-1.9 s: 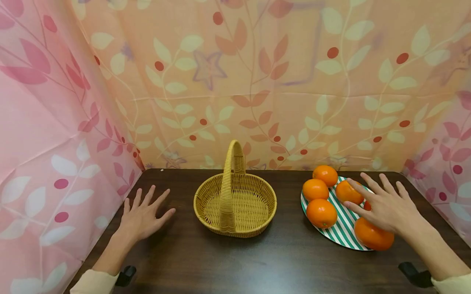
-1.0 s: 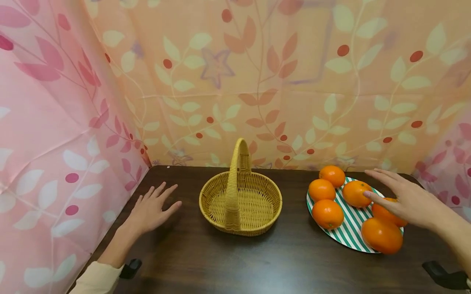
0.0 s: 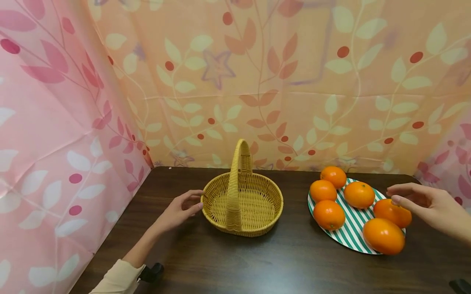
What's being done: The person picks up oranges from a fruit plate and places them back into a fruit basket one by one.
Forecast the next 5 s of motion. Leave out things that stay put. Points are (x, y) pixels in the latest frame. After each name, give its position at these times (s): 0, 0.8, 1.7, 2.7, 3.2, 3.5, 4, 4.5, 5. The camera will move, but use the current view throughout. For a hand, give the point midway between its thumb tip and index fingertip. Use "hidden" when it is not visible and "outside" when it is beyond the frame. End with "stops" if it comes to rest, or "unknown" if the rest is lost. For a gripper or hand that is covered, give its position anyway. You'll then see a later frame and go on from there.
orange: (383, 236) (383, 236) (383, 236) (381, 223) (372, 215) (366, 208) (347, 199) (326, 191) (305, 189)
right hand: (393, 196) (394, 218) (387, 232) (387, 222) (379, 213) (373, 206) (354, 197) (332, 191) (310, 188)

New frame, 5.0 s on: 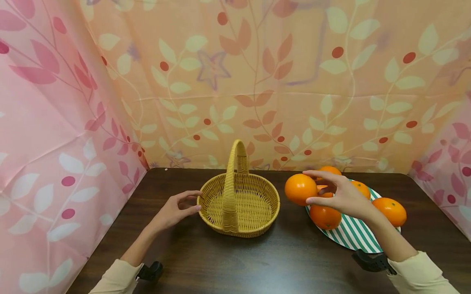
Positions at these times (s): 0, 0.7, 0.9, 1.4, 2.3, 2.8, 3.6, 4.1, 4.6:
orange: (301, 189) (278, 192) (274, 193) (266, 198) (232, 207) stops
right hand: (306, 187) (282, 190) (277, 192) (269, 197) (276, 199) (297, 193) (331, 192) (336, 203) (334, 211)

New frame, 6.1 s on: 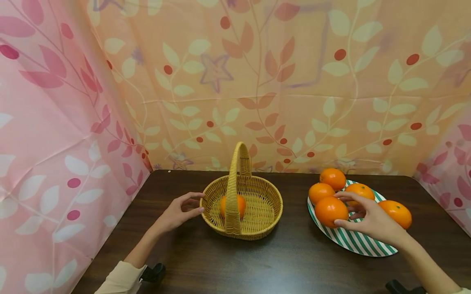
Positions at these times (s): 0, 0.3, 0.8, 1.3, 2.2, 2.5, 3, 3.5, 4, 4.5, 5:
orange: (331, 212) (329, 207) (320, 199) (306, 193) (278, 194) (273, 194) (267, 201) (255, 215) stops
right hand: (335, 210) (333, 204) (325, 199) (311, 192) (281, 194) (277, 195) (271, 201) (274, 202) (292, 198) (308, 196) (328, 192)

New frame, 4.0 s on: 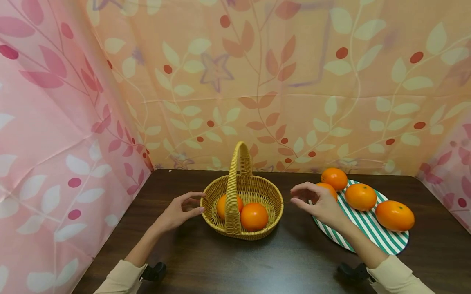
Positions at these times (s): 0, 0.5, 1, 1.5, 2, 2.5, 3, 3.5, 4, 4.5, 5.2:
orange: (326, 193) (326, 193) (326, 193) (326, 193) (323, 195) (320, 196) (307, 188) (294, 180) (283, 181) (270, 185) (263, 192)
right hand: (292, 198) (309, 196) (329, 192) (329, 193) (324, 194) (323, 194) (309, 186) (297, 178) (290, 179) (277, 182) (268, 192)

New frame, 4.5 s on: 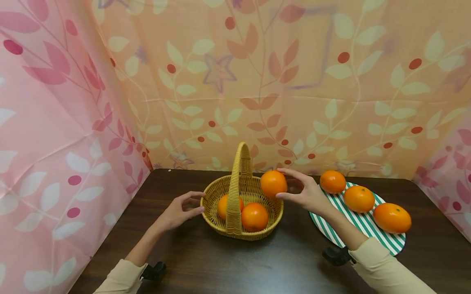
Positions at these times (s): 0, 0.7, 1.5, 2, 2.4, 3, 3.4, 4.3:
orange: (274, 185) (266, 192) (230, 193) stops
right hand: (278, 183) (268, 192) (291, 191) (316, 188) (341, 186) (376, 186) (398, 195) (395, 214)

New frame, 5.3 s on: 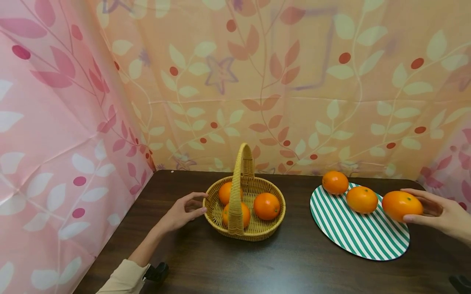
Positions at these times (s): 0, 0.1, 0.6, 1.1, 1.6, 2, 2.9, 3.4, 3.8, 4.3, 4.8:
orange: (402, 206) (400, 204) (391, 194) (383, 182) (362, 175) (344, 171) (297, 172) (275, 175) (270, 178) (262, 183) (252, 196)
right hand: (405, 203) (404, 201) (396, 191) (388, 179) (366, 172) (348, 170) (299, 170) (276, 175) (270, 177) (266, 179) (285, 178)

